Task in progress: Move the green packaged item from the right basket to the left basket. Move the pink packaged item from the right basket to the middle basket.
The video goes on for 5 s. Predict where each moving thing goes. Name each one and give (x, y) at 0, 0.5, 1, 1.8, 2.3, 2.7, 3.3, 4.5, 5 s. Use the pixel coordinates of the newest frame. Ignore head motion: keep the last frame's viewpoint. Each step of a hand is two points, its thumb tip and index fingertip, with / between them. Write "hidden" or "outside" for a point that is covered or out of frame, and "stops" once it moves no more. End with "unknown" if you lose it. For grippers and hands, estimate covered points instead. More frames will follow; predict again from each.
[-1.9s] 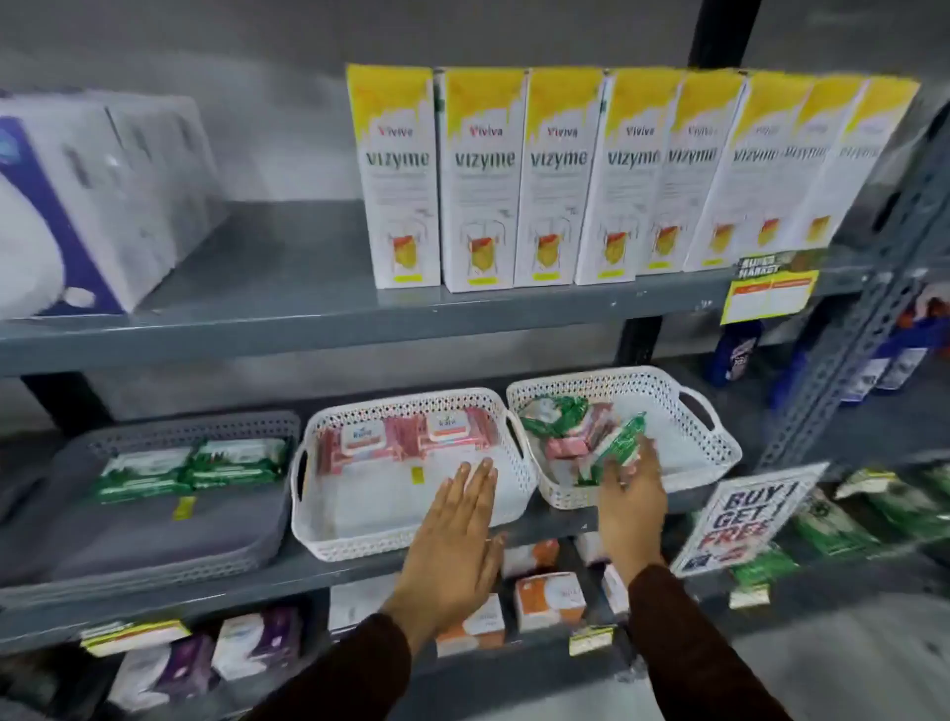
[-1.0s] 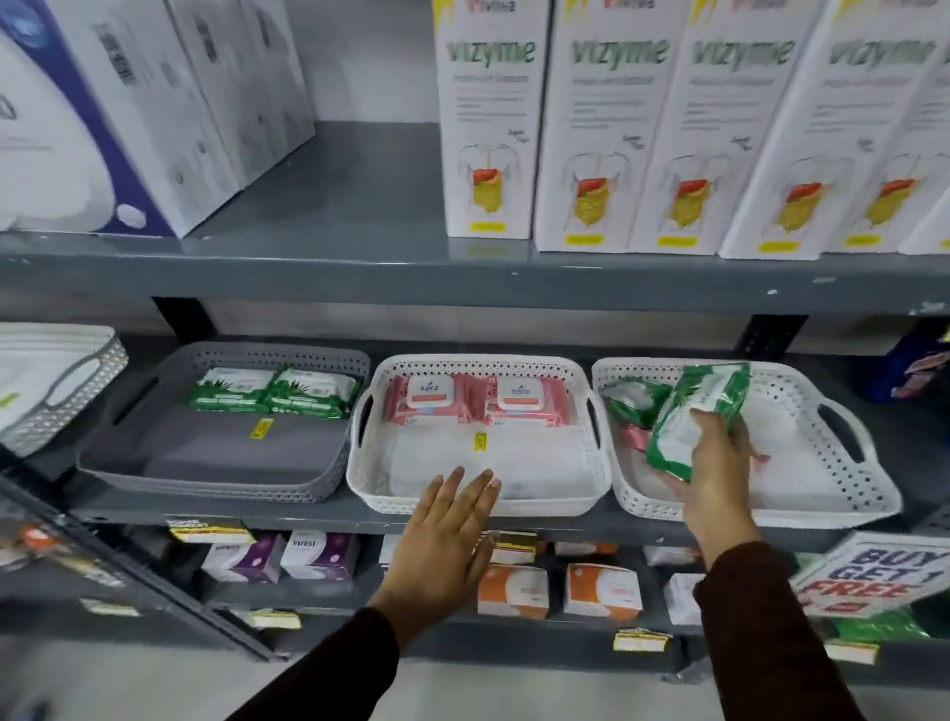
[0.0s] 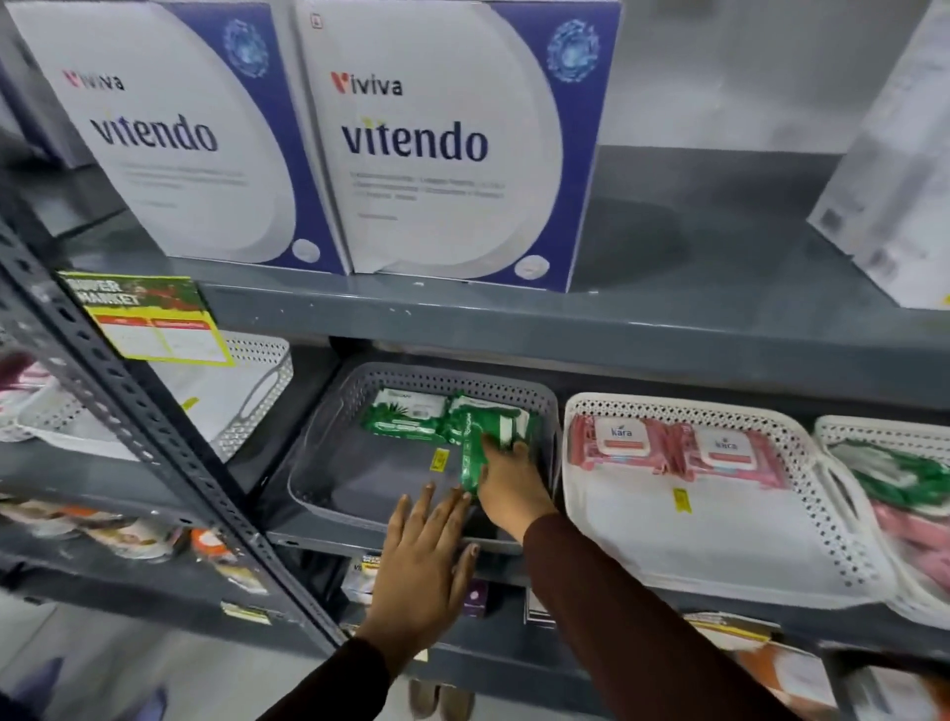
green wipes pack: (891, 473) (891, 473) (887, 470) (443, 480) (406, 487) stops
pink Kara wipes pack: (913, 525) (913, 525) (913, 525) (913, 525) (913, 525) (913, 525) (929, 508) (768, 507) (792, 519)
left hand: (471, 545)/(467, 498) (703, 580)/(672, 526) (801, 595)/(763, 535) (456, 584)/(433, 522) (490, 571)/(468, 512) (743, 592)/(709, 529) (822, 608)/(775, 536) (773, 596)/(733, 534) (776, 592)/(737, 530)
right hand: (492, 470)/(486, 432) (847, 510)/(836, 485) (880, 493)/(917, 464) (465, 506)/(469, 470) (528, 462)/(520, 448) (846, 508)/(838, 491) (932, 535)/outside (745, 511)/(767, 473) outside

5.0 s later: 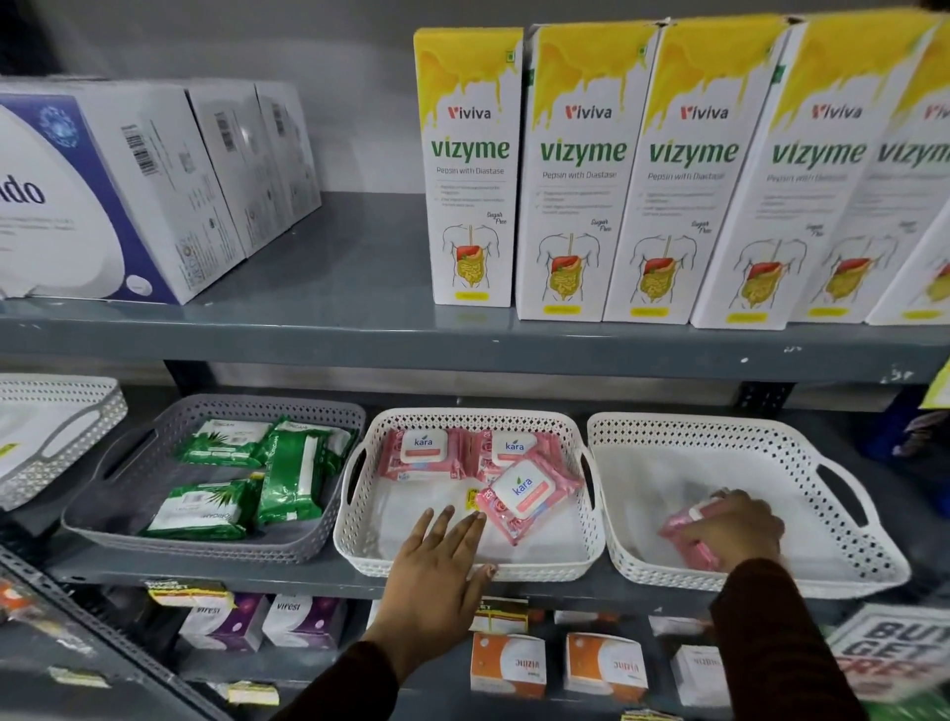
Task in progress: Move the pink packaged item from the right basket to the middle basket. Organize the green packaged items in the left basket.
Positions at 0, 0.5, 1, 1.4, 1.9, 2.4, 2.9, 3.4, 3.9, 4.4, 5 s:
green wipes pack: (292, 476) (292, 476) (292, 476) (292, 476) (292, 476) (292, 476) (289, 467) (279, 508) (278, 489) stops
green wipes pack: (202, 510) (202, 510) (202, 510) (202, 510) (202, 510) (189, 510) (205, 505) (198, 503) (188, 499) (155, 508) (185, 499)
pink Kara wipes pack: (524, 492) (524, 492) (514, 497) (515, 505) (509, 499) stops
pink Kara wipes pack: (704, 526) (529, 441) (430, 508) (437, 511) (436, 501) stops
left hand: (490, 563)/(480, 515) (409, 558)/(390, 503) (399, 509)/(408, 493) (437, 509)/(440, 482) (445, 491)/(444, 472) (235, 499)/(242, 483) (172, 504)/(184, 485) (181, 519)/(188, 483) (169, 471)/(171, 471) (153, 498)/(187, 488) (151, 509)/(217, 466)
right hand: (661, 537)/(715, 518) (512, 490)/(516, 421) (519, 501)/(494, 455) (512, 525)/(521, 477) (510, 512)/(511, 476) (330, 473)/(331, 467) (249, 497)/(290, 451) (260, 493)/(288, 492) (307, 515)/(274, 456) (301, 515)/(278, 457) (257, 502)/(273, 459)

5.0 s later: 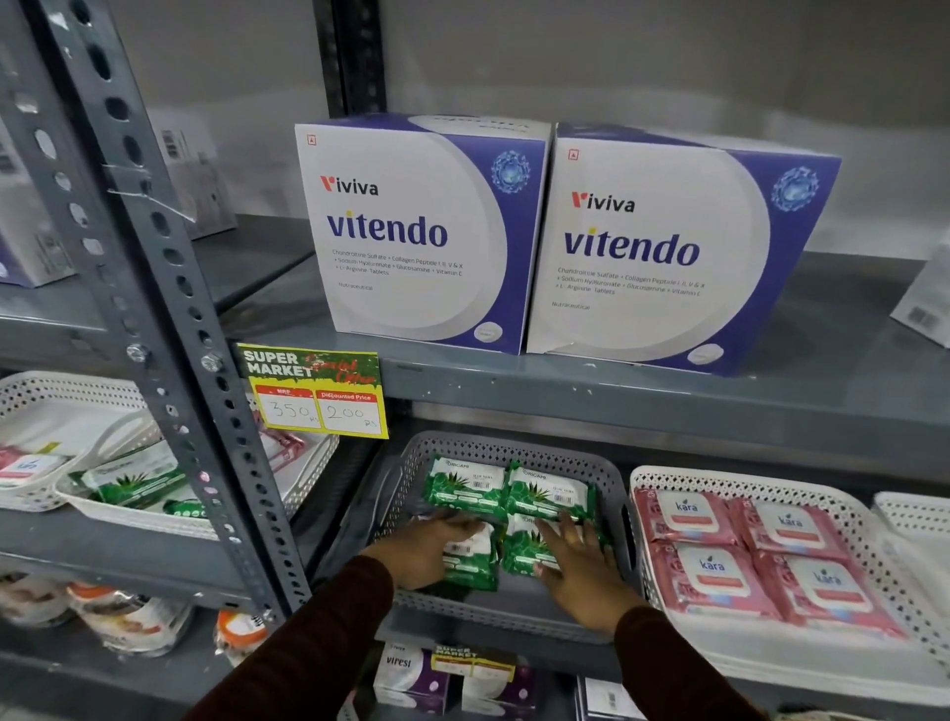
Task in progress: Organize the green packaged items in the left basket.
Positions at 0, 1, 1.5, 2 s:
green wipes pack: (537, 546) (538, 547) (574, 545) (574, 545)
green wipes pack: (457, 551) (468, 536) (458, 529) (458, 529)
left hand: (429, 560)/(486, 517) (484, 497)/(482, 462) (560, 492)/(553, 463) (731, 539)/(704, 495)
right hand: (536, 563)/(537, 513) (510, 504)/(520, 467) (597, 481)/(587, 480) (784, 546)/(780, 504)

